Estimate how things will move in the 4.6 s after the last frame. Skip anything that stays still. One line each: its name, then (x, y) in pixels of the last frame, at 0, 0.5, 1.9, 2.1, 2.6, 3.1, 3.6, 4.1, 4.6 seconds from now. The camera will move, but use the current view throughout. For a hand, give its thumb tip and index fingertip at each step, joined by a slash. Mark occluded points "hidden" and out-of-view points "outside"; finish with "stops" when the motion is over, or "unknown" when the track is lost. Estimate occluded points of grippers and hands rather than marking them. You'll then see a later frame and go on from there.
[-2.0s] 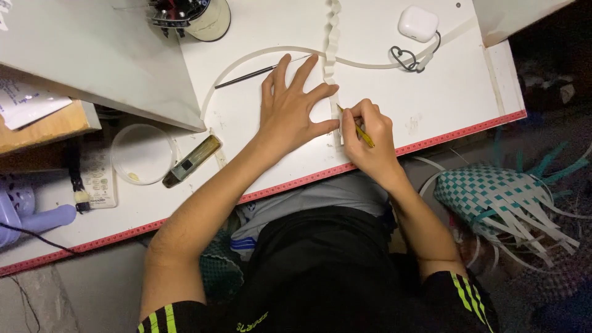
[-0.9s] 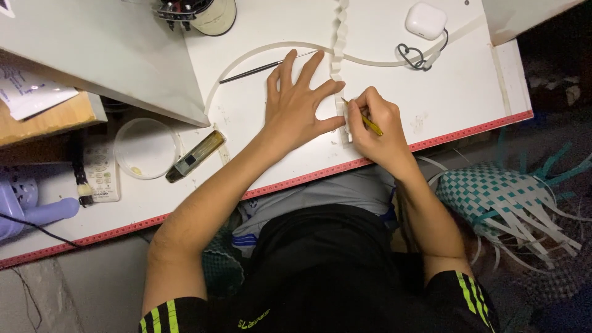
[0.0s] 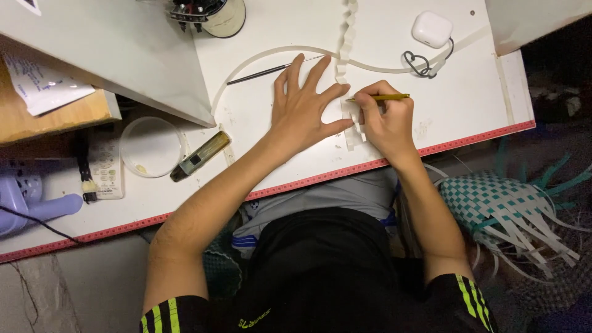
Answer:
yellow craft knife: (380, 97) (372, 99) (369, 103) (371, 104) (375, 101) (371, 101) (376, 101) (368, 100) (379, 99)

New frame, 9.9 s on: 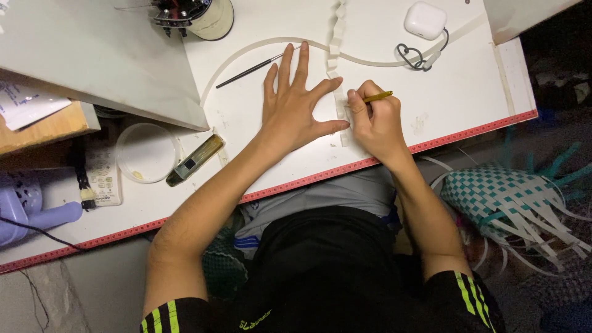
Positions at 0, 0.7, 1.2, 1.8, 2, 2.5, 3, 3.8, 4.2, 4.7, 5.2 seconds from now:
yellow craft knife: (371, 98) (372, 102) (380, 127) (405, 144) (418, 102) (369, 82) (364, 91) (358, 84) (357, 92) (349, 103) (352, 102)
white zigzag folded strip: (332, 64) (333, 64) (331, 62) (329, 61) (330, 62) (330, 63) (333, 63) (320, 65) (320, 69) (313, 69) (314, 68)
left hand: (347, 125)/(340, 82) (337, 99)/(340, 80) (337, 101)/(338, 78) (336, 101)/(338, 79) (335, 102)/(337, 81) (335, 102)/(338, 81) (333, 94)/(339, 82) (326, 94)/(330, 87) (326, 95)/(328, 96) (325, 94)/(321, 89) (325, 89)/(317, 95)
right hand: (351, 92)/(362, 112) (354, 98)/(359, 118) (362, 122)/(371, 142) (381, 139)/(381, 156) (390, 94)/(393, 106) (348, 80)/(354, 90) (347, 87)/(354, 98) (339, 82)/(344, 95) (334, 90)/(340, 99) (326, 100)/(334, 110) (333, 101)/(338, 109)

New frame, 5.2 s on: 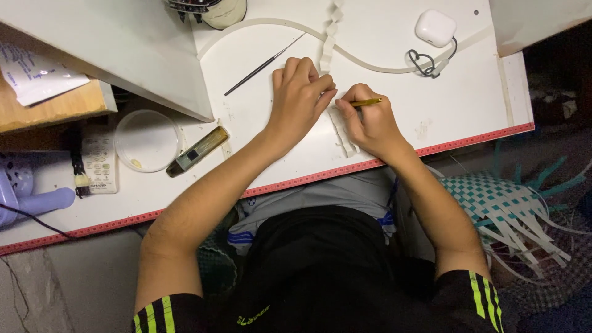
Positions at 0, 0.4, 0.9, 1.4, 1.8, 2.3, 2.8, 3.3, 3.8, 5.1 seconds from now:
yellow craft knife: (361, 103) (356, 112) (367, 106) (357, 112) (360, 132) (371, 132) (360, 117) (357, 122) (357, 130) (369, 113)
left hand: (334, 88)/(326, 94) (334, 86)/(327, 91) (333, 85)/(327, 87) (334, 86)/(326, 92) (333, 88)/(325, 90) (323, 81)/(317, 84) (329, 89)/(320, 93) stops
right hand: (342, 100)/(346, 108) (339, 104)/(351, 116) (348, 101)/(352, 112) (342, 104)/(354, 116) (344, 118)/(351, 128) (349, 126)/(357, 136) (338, 110)/(346, 120) (341, 112)/(347, 124) (340, 117)/(345, 126) (344, 108)/(349, 118)

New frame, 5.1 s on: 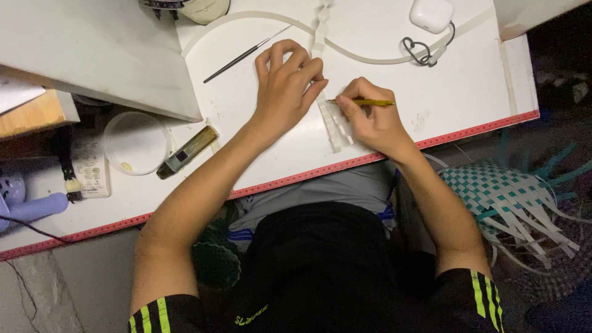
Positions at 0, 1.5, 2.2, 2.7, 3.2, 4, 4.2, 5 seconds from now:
yellow craft knife: (364, 102) (353, 124) (348, 124) (347, 130) (346, 125) (345, 130) (343, 132) (349, 135)
right hand: (338, 98)/(344, 109) (334, 112)/(340, 123) (329, 110)/(334, 118) (328, 112)/(336, 123) (328, 110)/(336, 119) (327, 114)/(333, 122) (327, 112)/(337, 123) (330, 118)/(340, 130)

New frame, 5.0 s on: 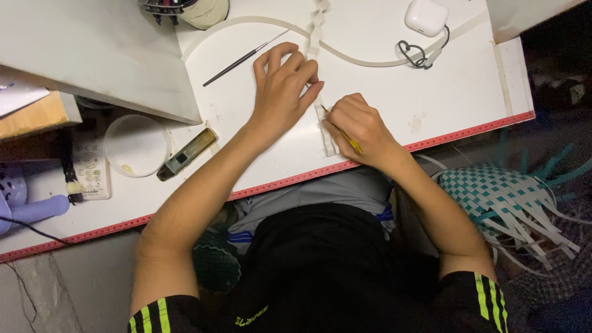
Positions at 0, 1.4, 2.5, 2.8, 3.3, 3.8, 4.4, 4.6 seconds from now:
yellow craft knife: (345, 134) (350, 122) (344, 133) (343, 133) (340, 136) (339, 146) (344, 128) (343, 126)
white zigzag folded strip: (312, 56) (311, 54) (313, 52) (314, 50) (320, 62) (292, 57) (306, 66) (310, 65)
left hand: (319, 82)/(308, 85) (319, 82)/(309, 86) (318, 77)/(311, 82) (317, 78)/(314, 75) (324, 92)/(317, 79) (298, 64)/(286, 73) (314, 85)/(305, 89) (312, 87)/(303, 91)
right hand: (327, 117)/(336, 129) (331, 112)/(336, 122) (329, 115)/(338, 128) (329, 115)/(337, 128) (322, 120)/(333, 130) (326, 120)/(331, 132) (332, 115)/(326, 114) (330, 114)/(325, 115)

